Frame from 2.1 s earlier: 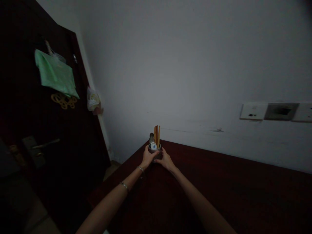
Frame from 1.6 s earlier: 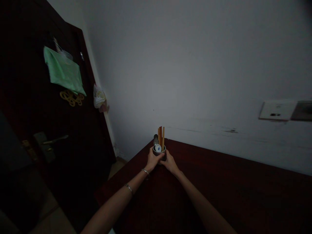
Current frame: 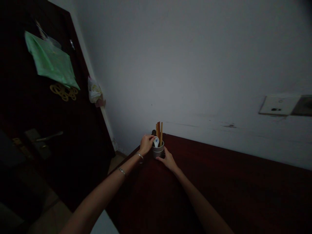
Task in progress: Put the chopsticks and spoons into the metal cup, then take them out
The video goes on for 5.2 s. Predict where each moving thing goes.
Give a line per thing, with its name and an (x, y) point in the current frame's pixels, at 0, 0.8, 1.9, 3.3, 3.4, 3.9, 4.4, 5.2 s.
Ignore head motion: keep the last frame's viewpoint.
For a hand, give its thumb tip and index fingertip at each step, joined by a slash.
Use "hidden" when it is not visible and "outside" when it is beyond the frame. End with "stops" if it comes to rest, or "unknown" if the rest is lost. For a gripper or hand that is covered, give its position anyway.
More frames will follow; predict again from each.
white ceramic soup spoon: (156, 142) (155, 140) (161, 167) (159, 170) stops
long metal spoon: hidden hidden hidden (155, 140) (155, 140) (155, 139) (155, 139) (151, 134)
left hand: (155, 137)/(156, 138) (152, 129)/(152, 129) (156, 163)/(156, 165) (152, 140)/(149, 139) (153, 137)/(149, 134) (158, 135)/(154, 133) (156, 135)/(156, 136) (148, 123)/(149, 124)
right hand: (158, 158)/(161, 145) (170, 155)/(173, 144) (165, 173)/(165, 176) (164, 173)/(164, 178) (164, 173)/(165, 178) (177, 169)/(178, 175) (180, 169)/(181, 174) (176, 159)/(176, 162)

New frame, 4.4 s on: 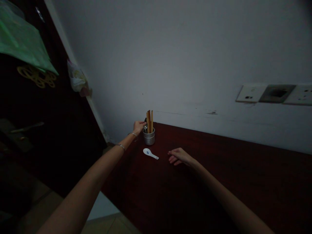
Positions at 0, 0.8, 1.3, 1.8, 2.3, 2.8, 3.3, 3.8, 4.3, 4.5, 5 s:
long metal spoon: (146, 127) (142, 122) (155, 123) (166, 128) (164, 134) (164, 135) stops
long metal spoon: hidden (145, 123) (145, 123) (145, 123) (145, 123) (145, 124) (141, 116) (128, 121) (136, 134) (138, 135) (141, 138)
left hand: (147, 123)/(147, 124) (139, 112)/(140, 113) (152, 112)/(153, 115) (143, 116)/(142, 116) (148, 125)/(147, 126) (147, 125)/(147, 127) (142, 113)/(143, 116) (131, 115)/(131, 117) (140, 134)/(138, 137) (140, 136)/(140, 138) (141, 141)/(142, 140)
right hand: (169, 151)/(169, 156) (165, 143)/(165, 146) (154, 129)/(154, 127) (166, 132)/(165, 133) (167, 136)/(167, 137) (167, 137)/(168, 137) (167, 136)/(168, 133) (169, 137)/(167, 134) (167, 148)/(163, 144) stops

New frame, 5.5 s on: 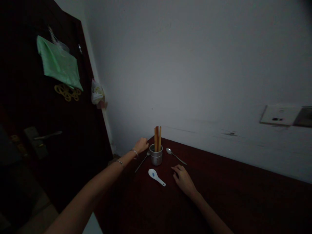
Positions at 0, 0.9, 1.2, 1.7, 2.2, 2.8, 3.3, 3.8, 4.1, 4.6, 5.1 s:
light bamboo chopstick: hidden hidden (149, 133) (144, 140) (147, 170) (129, 183) (118, 192) (117, 189) stops
light bamboo chopstick: hidden hidden (151, 133) (146, 139) (145, 174) (150, 196) (153, 201) (152, 197) stops
right hand: (176, 173)/(170, 168) (176, 173)/(170, 168) (176, 173)/(170, 168) (166, 154)/(163, 151) (144, 171)/(144, 172) (157, 210)/(157, 213) (158, 212)/(157, 213) (157, 189)/(156, 190) (163, 144)/(163, 141) (158, 138)/(159, 136) (159, 138)/(159, 139)

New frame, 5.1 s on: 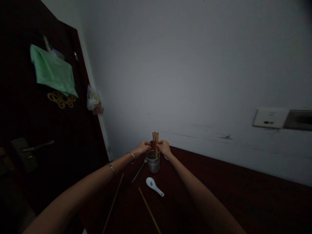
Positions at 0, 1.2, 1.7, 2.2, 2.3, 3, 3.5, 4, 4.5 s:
light bamboo chopstick: (156, 145) (177, 183) (176, 191) (175, 198) stops
light bamboo chopstick: (157, 145) (190, 154) (194, 164) (197, 164) (188, 157) stops
reddish-brown chopstick: (154, 144) (154, 144) (154, 144) (154, 144) (154, 144) (154, 143) (155, 141) (140, 141) (138, 159)
reddish-brown chopstick: (155, 144) (155, 144) (155, 144) (155, 144) (155, 144) (155, 143) (158, 141) (166, 146) (164, 166)
left hand: (151, 148)/(152, 145) (178, 171)/(177, 173) unknown
right hand: (157, 145)/(156, 145) (184, 143)/(184, 147) (186, 157)/(186, 156) (184, 156)/(186, 156) (182, 153)/(183, 153) (155, 147)/(155, 148) (158, 142)/(157, 143) (166, 142)/(165, 144) (163, 161)/(162, 159)

